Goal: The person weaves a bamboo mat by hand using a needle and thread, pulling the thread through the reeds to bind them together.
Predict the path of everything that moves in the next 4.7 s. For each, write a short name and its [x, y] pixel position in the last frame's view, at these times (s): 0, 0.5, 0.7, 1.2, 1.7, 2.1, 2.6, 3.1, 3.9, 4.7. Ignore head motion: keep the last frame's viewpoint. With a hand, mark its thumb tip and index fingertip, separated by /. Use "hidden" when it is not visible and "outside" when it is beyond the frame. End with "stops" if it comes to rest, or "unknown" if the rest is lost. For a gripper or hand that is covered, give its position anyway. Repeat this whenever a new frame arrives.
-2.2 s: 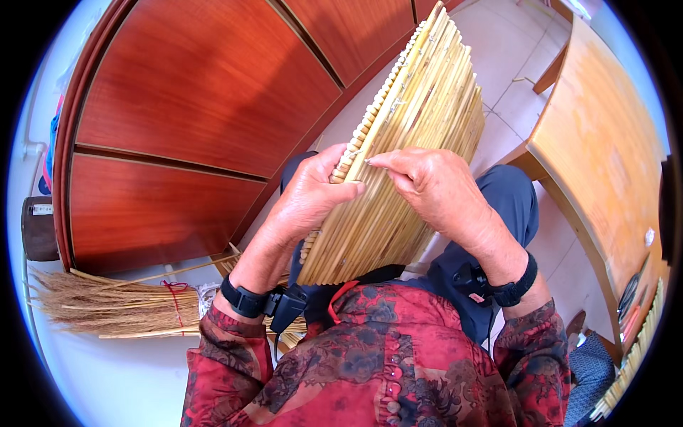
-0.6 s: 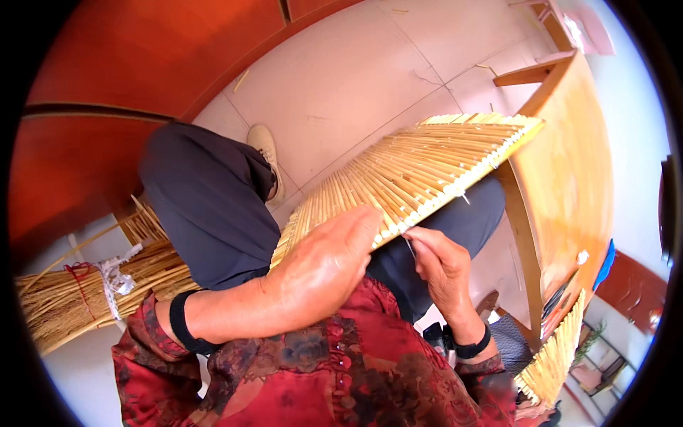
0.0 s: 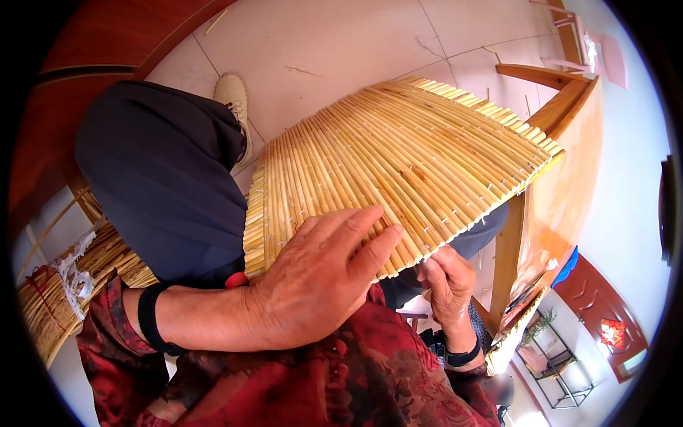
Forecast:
woven reed mat: [379, 171] [394, 169] [406, 165] [419, 158] [422, 157] [421, 158] [423, 150] [396, 100] [378, 83] [415, 92]
needle with white thread: [425, 262] [403, 254] [399, 238] [397, 217] [396, 218] [400, 220] [401, 219] [379, 119] [407, 108] [254, 263]
left hand: [356, 280]/[396, 227] [349, 268]/[399, 211] [345, 260]/[395, 199] [343, 239]/[392, 189] [347, 242]/[394, 185] [346, 241]/[395, 179] [344, 235]/[395, 174] [314, 180]/[326, 103] [278, 157]/[288, 74] [246, 247]/[252, 109]
right hand: [420, 262]/[418, 250] [403, 260]/[404, 243] [397, 254]/[398, 236] [401, 233]/[405, 221] [400, 229]/[404, 215] [402, 234]/[400, 217] [406, 230]/[406, 215] [389, 147]/[395, 139] [422, 133]/[411, 122] [273, 269]/[290, 256]

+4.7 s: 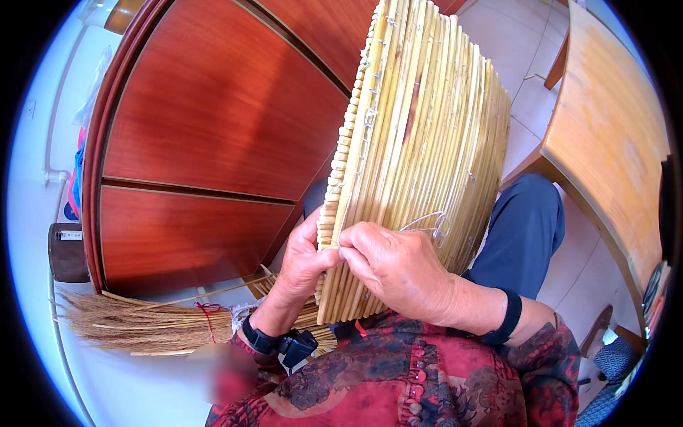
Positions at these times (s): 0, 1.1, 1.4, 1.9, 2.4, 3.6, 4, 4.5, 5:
woven reed mat: [411, 160] [427, 162] [425, 164] [434, 172] [465, 195] [467, 212] stops
needle with white thread: [339, 248] [370, 219] [371, 219] [401, 226] [448, 242] [494, 257] [505, 263] stops
left hand: [345, 253]/[346, 200] [356, 274]/[356, 214] [358, 274]/[355, 214] [386, 280]/[384, 219] [406, 278]/[418, 224] [445, 286]/[465, 234] [449, 293]/[469, 232] [453, 296]/[468, 235] [446, 294]/[469, 233]
right hand: [349, 252]/[357, 247] [392, 228]/[384, 215] [393, 228]/[383, 217] [424, 243]/[425, 239] [457, 243]/[455, 228] [504, 271]/[496, 260] [515, 271]/[506, 259] [508, 269]/[500, 256] [505, 265]/[498, 253]

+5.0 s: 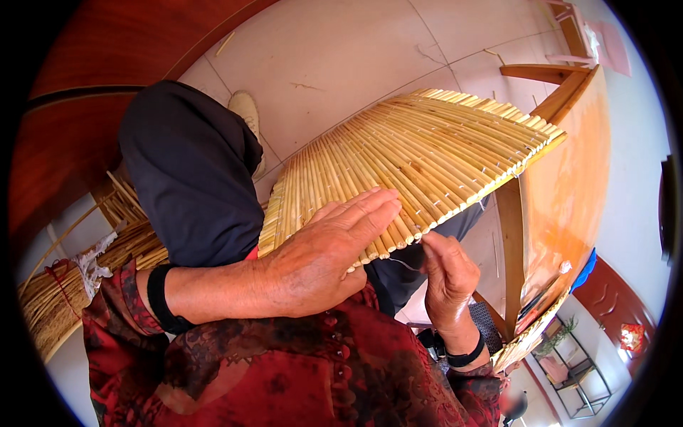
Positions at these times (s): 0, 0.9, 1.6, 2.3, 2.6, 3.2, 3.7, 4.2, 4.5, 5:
woven reed mat: [393, 169] [389, 167] [393, 167] [388, 168] [390, 167] [413, 168] [462, 147] [413, 144] [402, 148] [428, 167]
needle with white thread: [420, 241] [422, 241] [423, 226] [433, 222] [430, 227] [423, 200] [372, 125] [407, 199] [398, 202] [434, 210]
left hand: [348, 265]/[397, 202] [356, 261]/[402, 200] [358, 249]/[402, 195] [365, 245]/[404, 192] [367, 243]/[403, 195] [354, 201]/[406, 150] [298, 229]/[356, 139] [319, 215]/[357, 145] [330, 212]/[365, 146] [356, 214]/[401, 159]
right hand: [421, 245]/[420, 233] [420, 238]/[419, 235] [424, 225]/[413, 224] [445, 196]/[424, 212] [432, 196]/[423, 216] [459, 198]/[424, 180] [371, 175]/[385, 156] [468, 210]/[448, 217] [446, 214]/[426, 228] [472, 222]/[467, 220]

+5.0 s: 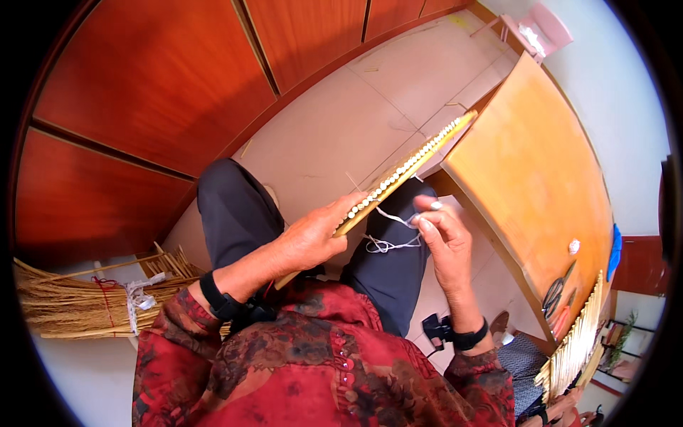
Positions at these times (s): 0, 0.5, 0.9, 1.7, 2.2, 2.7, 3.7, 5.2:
woven reed mat: [382, 192] [347, 187] [327, 169] [325, 228] [316, 215] [315, 215] [344, 221] [338, 221]
needle with white thread: [393, 219] [332, 190] [315, 127] [330, 208] [312, 224] [309, 225] [572, 155] [415, 105]
left hand: [339, 237]/[362, 192] [291, 221]/[326, 184] [266, 179]/[308, 147] [272, 222]/[299, 221] [283, 235]/[301, 227] [292, 241]/[302, 232] [302, 228]/[309, 224] [302, 231]/[310, 222]
right hand: [426, 218]/[423, 220] [357, 168]/[363, 161] [356, 102]/[364, 100] [335, 233]/[332, 228] [315, 228]/[314, 233] [311, 226]/[314, 232] [609, 71]/[585, 61] [444, 79]/[439, 86]

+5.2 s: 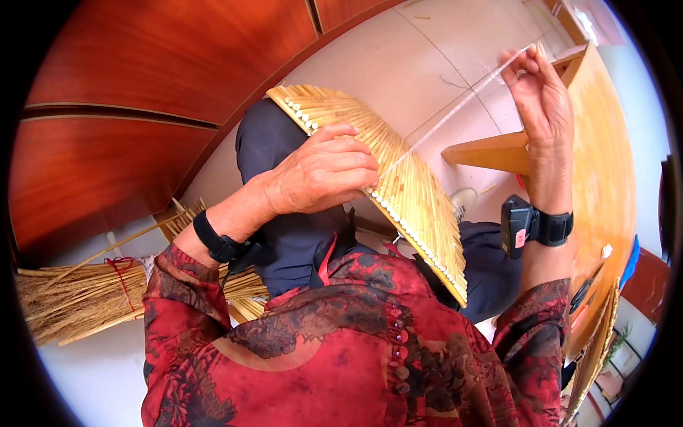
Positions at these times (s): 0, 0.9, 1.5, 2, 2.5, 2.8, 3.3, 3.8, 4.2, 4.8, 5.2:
woven reed mat: [390, 176] [391, 171] [382, 164] [401, 175] stops
needle with white thread: [502, 67] [497, 84] [414, 171] [456, 159] [508, 188] [519, 218] [532, 222] [562, 240] [535, 220] [465, 188] [429, 153]
left hand: [361, 192]/[373, 183] [358, 192]/[373, 187] [343, 177]/[360, 166] [393, 173]/[407, 136] [485, 193]/[492, 180] [488, 214]/[489, 210] [439, 162]/[447, 145] [538, 224]/[532, 219] [529, 196]/[533, 221] [471, 202]/[475, 200] [389, 191]/[407, 129]
right hand: [537, 49]/[531, 55] [514, 42]/[506, 49] [424, 165]/[412, 170] [484, 137]/[468, 141] [555, 153]/[526, 144] [563, 182]/[533, 162] [589, 211]/[573, 187] [623, 239]/[611, 223] [549, 259]/[527, 261] [482, 213]/[484, 186] [448, 176]/[435, 154]

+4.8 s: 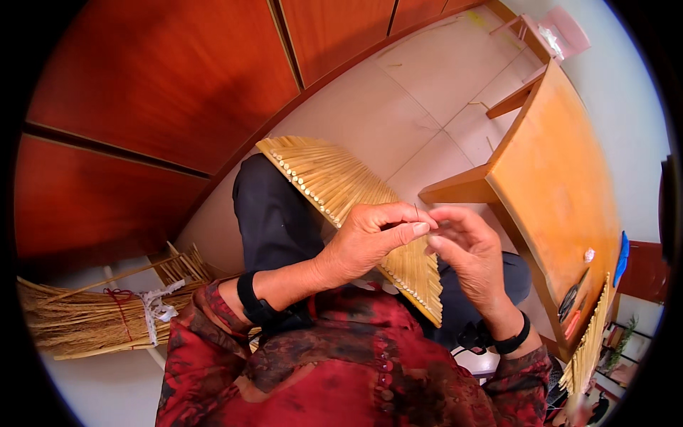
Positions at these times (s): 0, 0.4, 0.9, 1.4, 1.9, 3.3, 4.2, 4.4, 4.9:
woven reed mat: [361, 208] [361, 208] [347, 202] [341, 202] [339, 202] [359, 205] [369, 215] [366, 214] [360, 215]
needle with white thread: [418, 217] [386, 192] [358, 215] [349, 223] [350, 224] [361, 215] [396, 200] [392, 202] [371, 207]
left hand: [422, 227]/[430, 225] [355, 226]/[364, 174] [313, 223]/[327, 213] [318, 225]/[327, 217] [319, 225]/[329, 217] [336, 210]/[345, 198] [355, 199]/[367, 188] [353, 201]/[367, 190] [341, 212]/[354, 196]
right hand: [437, 235]/[436, 213] [404, 209]/[393, 191] [367, 222]/[365, 216] [369, 231]/[355, 225] [371, 232]/[355, 226] [393, 218]/[380, 214] [399, 199]/[387, 192] [399, 203]/[384, 195] [384, 211]/[369, 204]

